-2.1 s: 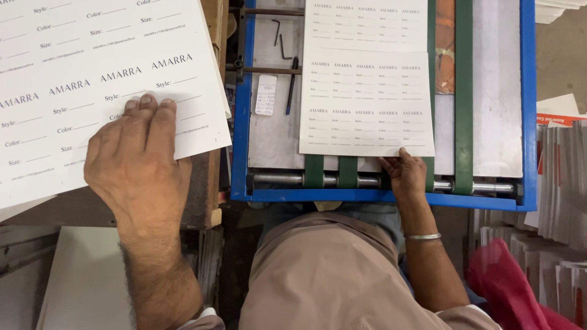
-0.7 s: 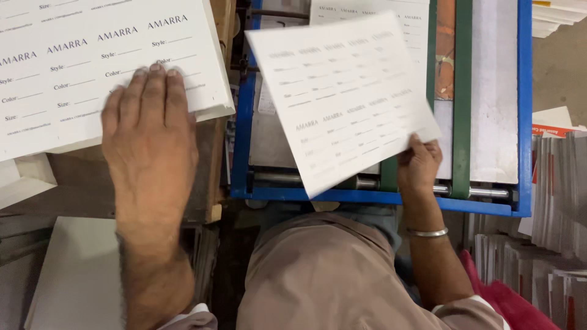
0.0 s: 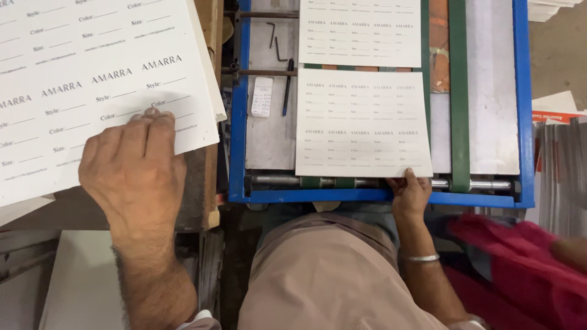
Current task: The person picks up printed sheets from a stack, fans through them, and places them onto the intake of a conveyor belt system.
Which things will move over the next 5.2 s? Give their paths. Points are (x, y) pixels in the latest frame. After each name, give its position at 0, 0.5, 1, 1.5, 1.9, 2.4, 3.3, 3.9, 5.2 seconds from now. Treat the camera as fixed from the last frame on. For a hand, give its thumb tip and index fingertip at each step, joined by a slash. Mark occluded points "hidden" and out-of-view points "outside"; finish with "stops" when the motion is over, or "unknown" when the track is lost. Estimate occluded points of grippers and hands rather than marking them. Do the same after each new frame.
white printed AMARRA label sheet: (362, 121) (361, 94) (352, 19) (352, 19) (352, 19) (352, 19) (352, 19) hidden hidden
white printed AMARRA label sheet: (84, 81) (81, 75) (64, 78) (197, 110) (371, 100) (362, 117) (362, 71) stops
white printed AMARRA label sheet: hidden hidden hidden (30, 98) (70, 68) (89, 75) (89, 78) (306, 97) (361, 100)
white printed AMARRA label sheet: hidden hidden hidden hidden hidden hidden hidden (65, 69) (88, 84)
left hand: (163, 119)/(162, 113) (171, 133)/(162, 112) (132, 131)/(124, 96) (264, 165)/(236, 123) (158, 116)/(154, 100) (155, 114)/(151, 91) (148, 133)/(146, 92) (212, 139)/(170, 98) (149, 126)/(151, 111)
right hand: (410, 167)/(407, 161) (409, 143)/(400, 144) (378, 143)/(367, 136) (360, 132)/(351, 129) (420, 143)/(419, 139) (403, 167)/(399, 164) (377, 144)/(367, 138) (395, 125)/(395, 116) (408, 148)/(401, 153)

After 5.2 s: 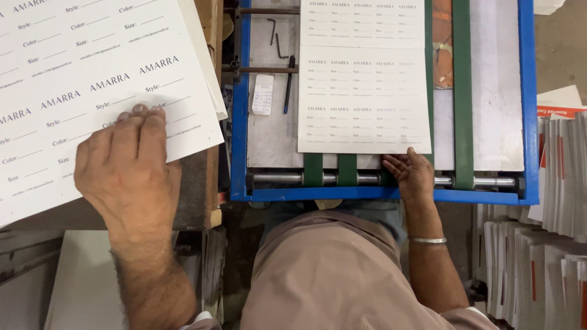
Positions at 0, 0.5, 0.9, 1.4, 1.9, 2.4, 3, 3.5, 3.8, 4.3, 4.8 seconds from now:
white printed AMARRA label sheet: (364, 100) (350, 28) (350, 28) (350, 28) (350, 28) (350, 28) hidden hidden hidden hidden hidden
white printed AMARRA label sheet: (90, 84) (86, 95) (270, 96) (370, 113) (359, 131) (363, 95) (359, 15) stops
white printed AMARRA label sheet: hidden hidden (45, 107) (45, 107) (98, 72) (104, 64) (90, 77) (231, 79) (375, 73) (369, 127) (367, 97)
white printed AMARRA label sheet: hidden hidden hidden hidden hidden hidden hidden outside (23, 91) (71, 64) (87, 59)
left hand: (152, 127)/(154, 111) (175, 142)/(172, 97) (379, 262)/(389, 219) outside (185, 149)/(141, 112) (143, 123)/(136, 109) (151, 130)/(133, 106) (305, 168)/(280, 118) (196, 96)/(154, 56) (158, 77)/(152, 89) (168, 106)/(152, 88)
right hand: (411, 148)/(405, 153) (375, 150)/(362, 138) (380, 139)/(376, 128) (430, 156)/(427, 148) (411, 179)/(405, 176) (411, 139)/(408, 135) (407, 140)/(405, 134) (346, 110)/(330, 106) (424, 116)/(423, 117) (408, 174)/(404, 168) (401, 139)/(394, 138)

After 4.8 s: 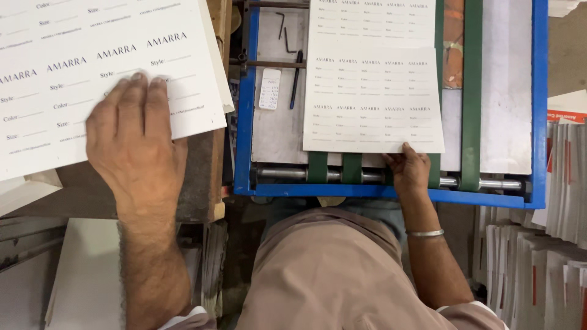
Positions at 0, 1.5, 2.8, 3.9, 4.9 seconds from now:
white printed AMARRA label sheet: (372, 99) (360, 20) (360, 20) hidden hidden
white printed AMARRA label sheet: (92, 60) (381, 96) (372, 87) (401, 48) (401, 48)
white printed AMARRA label sheet: hidden (77, 56) (89, 61) (252, 68) (370, 97)
white printed AMARRA label sheet: hidden hidden hidden (60, 63) (87, 55)
left hand: (172, 106)/(156, 88) (178, 106)/(153, 82) (169, 115)/(163, 103) (306, 180)/(286, 134) (169, 109)/(166, 100)
right hand: (407, 142)/(400, 141) (432, 140)/(434, 143) (403, 135)/(397, 134) (355, 128)/(345, 128) (406, 143)/(396, 143)

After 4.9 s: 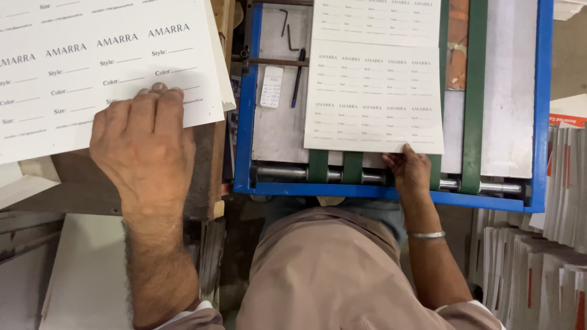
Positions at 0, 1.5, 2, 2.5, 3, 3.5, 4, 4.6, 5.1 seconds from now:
white printed AMARRA label sheet: (374, 97) (373, 15) (373, 15) (373, 15) hidden hidden hidden hidden hidden
white printed AMARRA label sheet: (92, 48) (384, 86) (373, 117) (370, 95) (367, 14) stops
white printed AMARRA label sheet: hidden (85, 47) (103, 45) (90, 48) (88, 50) (183, 95) (382, 96) (372, 112) (366, 90)
white printed AMARRA label sheet: hidden hidden hidden hidden hidden (7, 71) (75, 47) (98, 51) (92, 54)
left hand: (174, 105)/(171, 96) (172, 95)/(164, 66) (180, 97)/(173, 90) (185, 102)/(177, 89) (172, 134)/(158, 97) (313, 172)/(300, 127) (174, 102)/(162, 78) (169, 102)/(171, 93) (175, 109)/(164, 89)
right hand: (408, 144)/(398, 144) (437, 134)/(435, 136) (422, 170)/(419, 166) (416, 144)/(406, 145) (400, 144)/(391, 139) (346, 129)/(339, 107) (433, 137)/(436, 130) (415, 158)/(415, 152) (414, 145)/(405, 146)

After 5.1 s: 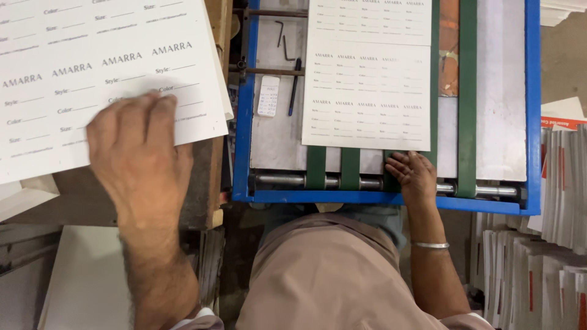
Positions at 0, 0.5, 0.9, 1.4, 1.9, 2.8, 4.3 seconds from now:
white printed AMARRA label sheet: (367, 96) (370, 24) (370, 24) (370, 24) (370, 24) (370, 24) hidden
white printed AMARRA label sheet: (96, 62) (100, 60) (211, 85) (380, 95) (372, 118) outside outside
white printed AMARRA label sheet: hidden hidden (27, 70) (78, 58) (101, 58) (95, 60) (367, 87)
left hand: (177, 115)/(167, 97) (160, 144)/(146, 108) (302, 170)/(299, 128) (173, 104)/(160, 80) (168, 109)/(172, 100) (176, 135)/(154, 103) (183, 134)/(171, 108)
right hand: (414, 150)/(405, 151) (385, 140)/(375, 135) (326, 151)/(312, 128) (425, 137)/(425, 137) (410, 167)/(405, 165) (399, 151)/(390, 148) (416, 131)/(418, 133)

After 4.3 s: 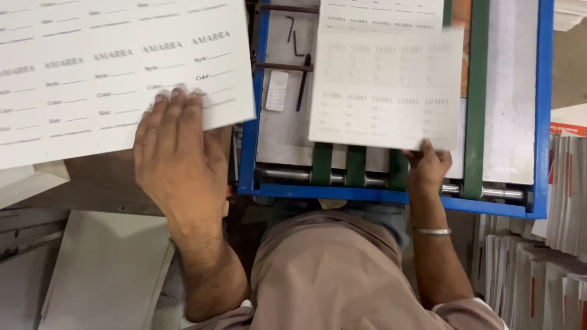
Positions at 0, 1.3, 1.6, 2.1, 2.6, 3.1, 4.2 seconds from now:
white printed AMARRA label sheet: (387, 89) (403, 56) (460, 2) (460, 2) (460, 2) (460, 2) hidden
white printed AMARRA label sheet: (115, 53) (142, 37) (146, 37) (296, 54) (387, 125) (388, 91) outside
white printed AMARRA label sheet: hidden hidden hidden (107, 29) (119, 35) (122, 45) (242, 80)
left hand: (203, 127)/(193, 101) (215, 129)/(205, 106) (208, 131)/(206, 109) (339, 179)/(327, 137) (212, 115)/(208, 96) (198, 111)/(196, 100) (348, 177)/(345, 141)
right hand: (426, 137)/(428, 138) (411, 125)/(407, 123) (393, 138)/(390, 133) (384, 123)/(374, 119) (422, 171)/(418, 172) (411, 139)/(403, 137) (355, 133)/(346, 114)

